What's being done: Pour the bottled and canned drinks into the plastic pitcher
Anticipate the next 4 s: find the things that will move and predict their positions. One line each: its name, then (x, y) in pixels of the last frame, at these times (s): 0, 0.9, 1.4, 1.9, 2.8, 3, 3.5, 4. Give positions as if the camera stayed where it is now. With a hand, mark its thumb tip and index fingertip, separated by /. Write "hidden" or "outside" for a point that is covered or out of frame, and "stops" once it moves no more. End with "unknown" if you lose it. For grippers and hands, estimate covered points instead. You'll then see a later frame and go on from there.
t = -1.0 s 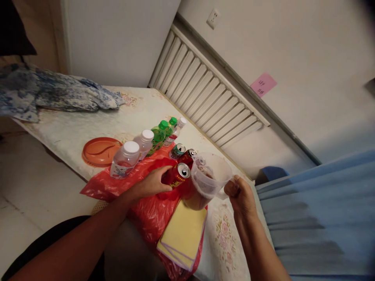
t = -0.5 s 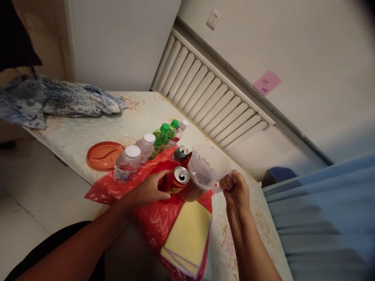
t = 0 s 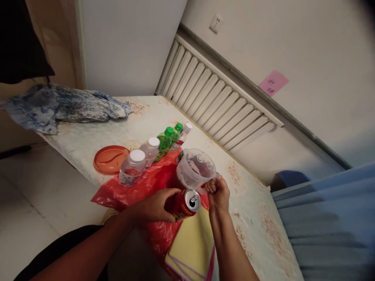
red can with yellow characters: (185, 204) (209, 213) (223, 216) (231, 217) (238, 197) stops
left hand: (175, 223)/(186, 194) (192, 230)/(204, 202) (203, 230)/(214, 208) (209, 230)/(220, 209) (209, 221)/(213, 207) (210, 222)/(214, 208) (206, 224)/(210, 211) (206, 225)/(210, 211)
right hand: (217, 175)/(216, 186) (226, 196)/(218, 191) (210, 227)/(214, 210) (215, 226)/(220, 216) (229, 201)/(233, 198) (227, 203)/(233, 199) (223, 203)/(229, 201) (224, 202)/(229, 201)

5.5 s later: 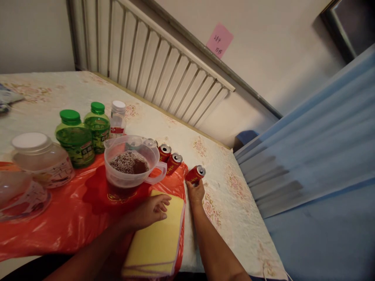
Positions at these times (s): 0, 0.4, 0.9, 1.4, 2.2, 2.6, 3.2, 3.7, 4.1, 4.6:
red can with yellow characters: (173, 163) (173, 163) (173, 163) (173, 163) (173, 163) (175, 162) (178, 163) (184, 179) (174, 200) (173, 205)
left hand: (166, 216)/(172, 201) (166, 216)/(171, 201) (165, 215)/(170, 201) (166, 214)/(170, 201) (162, 215)/(169, 202) (159, 217)/(166, 203) (161, 217)/(166, 201) (164, 212)/(165, 184) (163, 223)/(171, 195) (163, 229)/(171, 201)
right hand: (188, 180)/(194, 178) (188, 181)/(194, 178) (189, 184)/(196, 178) (189, 195)/(197, 187) (179, 179)/(185, 170) (171, 165)/(184, 157) (173, 162)/(184, 154) (182, 180)/(193, 167) (174, 205)/(186, 183) (171, 214)/(183, 187)

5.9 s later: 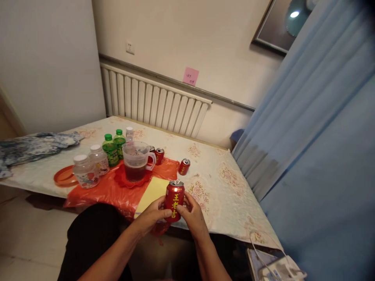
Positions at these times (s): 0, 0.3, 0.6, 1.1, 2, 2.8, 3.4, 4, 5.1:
red can with yellow characters: (175, 201) (177, 203) (177, 203) (174, 206) (170, 201) (165, 200) (164, 199) (163, 201) (161, 202)
left hand: (174, 212)/(178, 198) (176, 213)/(181, 201) (176, 214)/(181, 201) (172, 217)/(176, 203) (169, 211)/(173, 197) (163, 208)/(168, 194) (163, 209)/(168, 195) (162, 210)/(168, 196) (159, 213)/(165, 198)
right hand: (177, 206)/(180, 190) (179, 207)/(182, 191) (178, 208)/(181, 192) (175, 211)/(178, 194) (171, 208)/(175, 191) (166, 206)/(169, 190) (166, 206)/(170, 190) (166, 208)/(169, 191) (163, 209)/(166, 192)

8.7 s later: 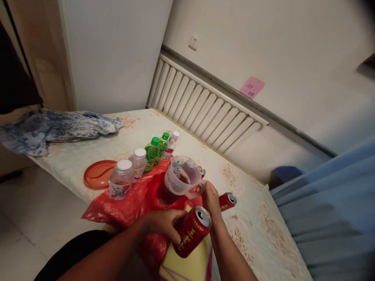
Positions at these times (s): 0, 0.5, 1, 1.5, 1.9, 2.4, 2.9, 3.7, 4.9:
clear plastic pitcher: hidden (179, 175) (222, 183) (228, 208) (221, 212) (217, 208) (215, 208) stops
red can with yellow characters: (192, 232) (190, 231) (187, 206) (185, 192) stops
left hand: (178, 250)/(196, 225) (174, 248)/(194, 224) (177, 221)/(187, 202) (179, 205)/(185, 185) stops

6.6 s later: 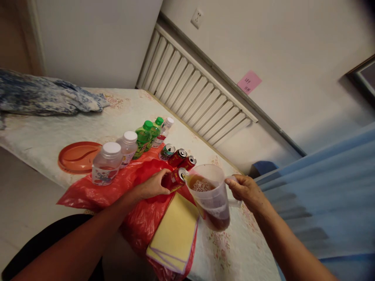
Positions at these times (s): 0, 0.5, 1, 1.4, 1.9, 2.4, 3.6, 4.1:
clear plastic pitcher: (209, 196) (209, 196) (208, 197) (208, 197) (208, 196) (207, 195) (181, 164) (171, 168)
red can with yellow characters: (177, 179) (177, 179) (177, 179) (177, 180) (176, 179) (176, 178) (175, 210) (180, 220)
left hand: (169, 192)/(172, 175) (169, 191)/(172, 175) (168, 192)/(172, 175) (168, 192)/(172, 175) (168, 191)/(172, 175) (168, 191)/(171, 174) (160, 231)/(174, 201) (166, 242)/(178, 212)
right hand: (224, 178)/(233, 190) (224, 178)/(233, 189) (223, 178)/(232, 189) (223, 178)/(232, 189) (222, 178)/(232, 189) (223, 179)/(231, 191) (209, 161)/(208, 172) (196, 168)/(195, 178)

